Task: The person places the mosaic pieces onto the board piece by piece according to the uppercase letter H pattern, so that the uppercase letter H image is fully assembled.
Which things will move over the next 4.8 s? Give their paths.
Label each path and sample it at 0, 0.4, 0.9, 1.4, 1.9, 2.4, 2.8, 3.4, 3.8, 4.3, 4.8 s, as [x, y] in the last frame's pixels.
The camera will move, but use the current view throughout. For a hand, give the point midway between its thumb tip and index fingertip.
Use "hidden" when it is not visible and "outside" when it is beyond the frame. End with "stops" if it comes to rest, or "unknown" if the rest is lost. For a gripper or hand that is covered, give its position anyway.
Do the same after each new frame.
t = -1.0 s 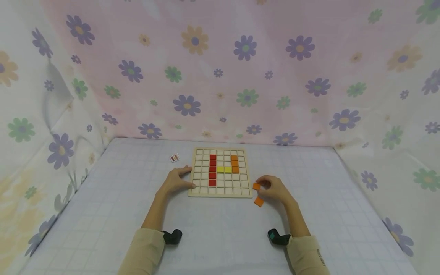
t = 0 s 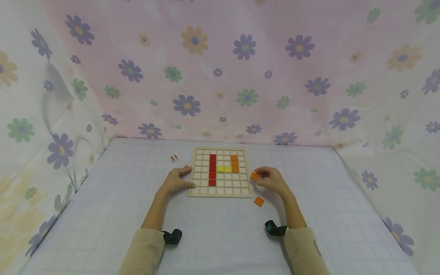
orange square mosaic tile: [255, 176] [251, 173] [245, 171] [241, 170] [237, 172] [235, 175] stops
right hand: [260, 178] [256, 174] [249, 172] [244, 172] [241, 173] [240, 175] [241, 175] [244, 174] [257, 178] [261, 190] [260, 197]

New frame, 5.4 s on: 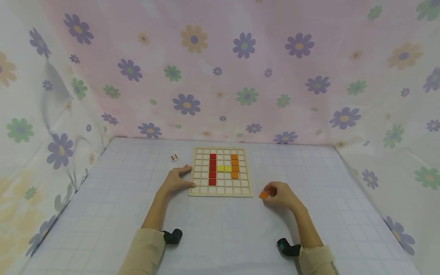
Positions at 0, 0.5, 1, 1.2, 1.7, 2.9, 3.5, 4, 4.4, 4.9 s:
orange square mosaic tile: [264, 195] [259, 182] [245, 177] [237, 177] [233, 182] [234, 182] stops
right hand: [270, 197] [263, 185] [249, 179] [241, 179] [238, 180] [239, 183] [236, 182] [236, 183] [240, 182] [241, 182]

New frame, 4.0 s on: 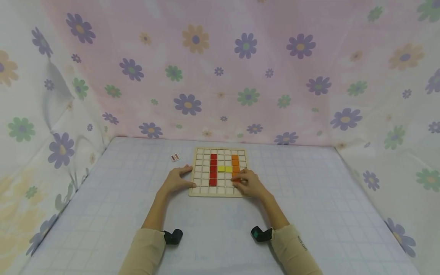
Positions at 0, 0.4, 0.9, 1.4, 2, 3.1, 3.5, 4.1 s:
right hand: [236, 183] [240, 182] [242, 183] [240, 183] [244, 178] [248, 180] [239, 181] [236, 175]

